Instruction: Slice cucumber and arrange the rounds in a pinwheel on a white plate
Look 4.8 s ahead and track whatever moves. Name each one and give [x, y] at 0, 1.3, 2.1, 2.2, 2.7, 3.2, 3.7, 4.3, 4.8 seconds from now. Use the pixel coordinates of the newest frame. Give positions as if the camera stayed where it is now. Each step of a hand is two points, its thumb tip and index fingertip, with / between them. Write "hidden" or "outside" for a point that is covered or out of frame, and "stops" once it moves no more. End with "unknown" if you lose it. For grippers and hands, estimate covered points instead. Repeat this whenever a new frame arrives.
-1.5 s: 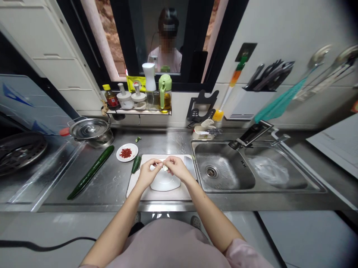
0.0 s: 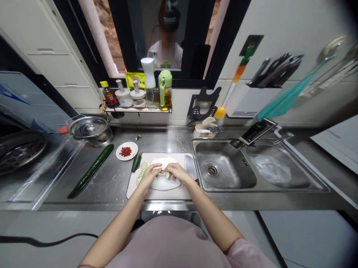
thin cucumber slice: [167, 174] [164, 162] stops
thin cucumber slice: hidden hidden hidden hidden hidden hidden [140, 183] [140, 183] [156, 179]
left hand: [163, 167]/[162, 165] [162, 162]/[163, 159] [163, 161]/[163, 159] [163, 161]/[163, 159] [163, 161]/[163, 159] [146, 173]/[146, 171] [140, 183]/[138, 179] [140, 183]/[139, 180] [154, 178]/[154, 177]
right hand: [165, 169]/[165, 172] [166, 165]/[166, 163] [166, 166]/[166, 165] [166, 167]/[165, 166] [167, 166]/[166, 165] [187, 175]/[185, 173] [184, 175]/[182, 173] [184, 177]/[182, 175] [170, 180]/[169, 178]

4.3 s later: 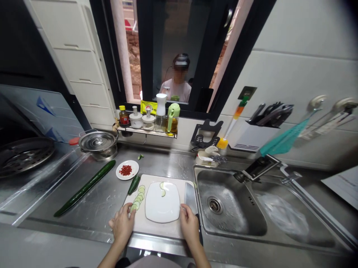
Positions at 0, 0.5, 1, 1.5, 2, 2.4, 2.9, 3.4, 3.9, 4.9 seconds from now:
thin cucumber slice: [133, 209] [151, 207] [161, 218] [159, 207] [159, 206] [159, 205] [162, 203] [160, 206] [161, 205] [162, 186]
left hand: [133, 209]/[133, 205] [150, 204]/[150, 204] [161, 213]/[160, 214] [159, 203]/[159, 202] [158, 201]/[159, 201] [158, 200]/[158, 201] [157, 201]/[159, 201] [158, 206]/[160, 202] [161, 203]/[160, 198] [158, 188]/[159, 188]
right hand: [182, 209]/[180, 205] [167, 210]/[166, 207] [162, 212]/[164, 220] [160, 202]/[163, 209] [160, 198]/[162, 205] [160, 198]/[161, 204] [161, 198]/[162, 204] [161, 201]/[161, 207] [161, 203]/[164, 207] [165, 186]/[165, 186]

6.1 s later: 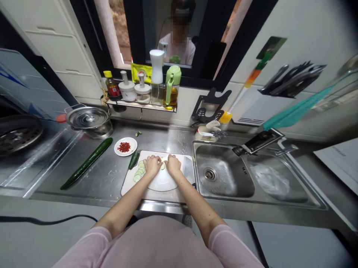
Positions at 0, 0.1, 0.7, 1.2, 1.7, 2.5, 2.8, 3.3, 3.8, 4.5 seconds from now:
thin cucumber slice: hidden hidden hidden hidden [137, 180] [134, 181] [135, 179] [159, 177] [158, 182] [162, 179]
left hand: [161, 161]/[160, 161] [161, 161]/[160, 162] [161, 162]/[160, 162] [151, 168]/[151, 167] [139, 183]/[138, 179] [135, 182]/[135, 179] [135, 179]/[135, 175] [156, 176]/[156, 176] [158, 179]/[157, 178] [158, 176]/[158, 176]
right hand: [166, 160]/[169, 157] [168, 160]/[170, 158] [168, 161]/[171, 159] [171, 168]/[171, 169] [172, 180]/[170, 182] [172, 183]/[171, 185] [173, 183]/[172, 185] [162, 177]/[161, 176] [158, 178]/[161, 182] [161, 173]/[161, 178]

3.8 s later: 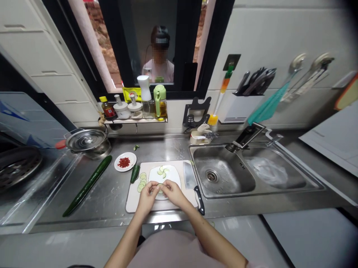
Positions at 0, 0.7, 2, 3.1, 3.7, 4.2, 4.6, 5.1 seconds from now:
thin cucumber slice: [161, 188] [163, 184] [166, 185] [172, 178] stops
left hand: [160, 185]/[159, 185] [160, 182]/[160, 182] [161, 185]/[163, 183] [171, 179]/[172, 175] stops
right hand: [160, 184]/[163, 188] [162, 178]/[162, 183] [166, 183]/[167, 185] [174, 181]/[175, 183] [176, 184]/[175, 183] stops

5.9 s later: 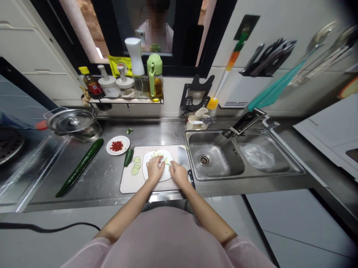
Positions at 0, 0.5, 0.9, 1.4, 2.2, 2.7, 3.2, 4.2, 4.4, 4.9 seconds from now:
thin cucumber slice: [135, 171] [135, 171] [135, 171] [135, 171] [135, 171] [133, 172] [133, 172] [151, 166] [152, 166] [154, 169]
left hand: [163, 161]/[163, 158] [146, 183]/[146, 180] [145, 179]/[143, 173] [144, 179]/[144, 173] [132, 176]/[130, 173] [134, 173]/[131, 171] [134, 173]/[134, 171] [149, 165]/[147, 158] [150, 166]/[149, 160] [153, 166]/[153, 166]
right hand: [171, 166]/[171, 163] [182, 168]/[181, 166] [176, 172]/[175, 166] [176, 174]/[174, 168] [176, 172]/[175, 168] [175, 172]/[174, 169] [176, 172]/[175, 169] [153, 162]/[154, 162] [154, 162]/[155, 163] [154, 163]/[155, 166]

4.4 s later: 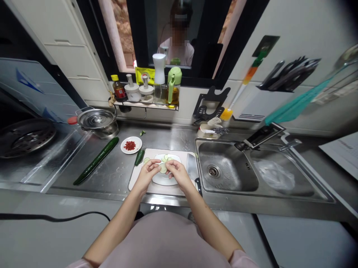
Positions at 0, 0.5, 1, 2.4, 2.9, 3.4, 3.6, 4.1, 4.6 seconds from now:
thin cucumber slice: [163, 167] [165, 170] [168, 171] [171, 166] [174, 167] [176, 167] [176, 167] stops
left hand: [161, 167]/[160, 161] [164, 167]/[163, 168] [165, 169]/[166, 168] [170, 166]/[168, 163] [172, 168]/[171, 167] [173, 170]/[173, 169] [173, 170]/[174, 169] [174, 168]/[174, 168] [176, 168]/[175, 169]
right hand: [165, 164]/[166, 165] [165, 165]/[166, 168] [167, 166]/[168, 168] [170, 167]/[173, 169] [179, 166]/[177, 167] [180, 167]/[179, 166] [180, 166]/[179, 166] [180, 166]/[180, 165] [183, 168]/[183, 167]

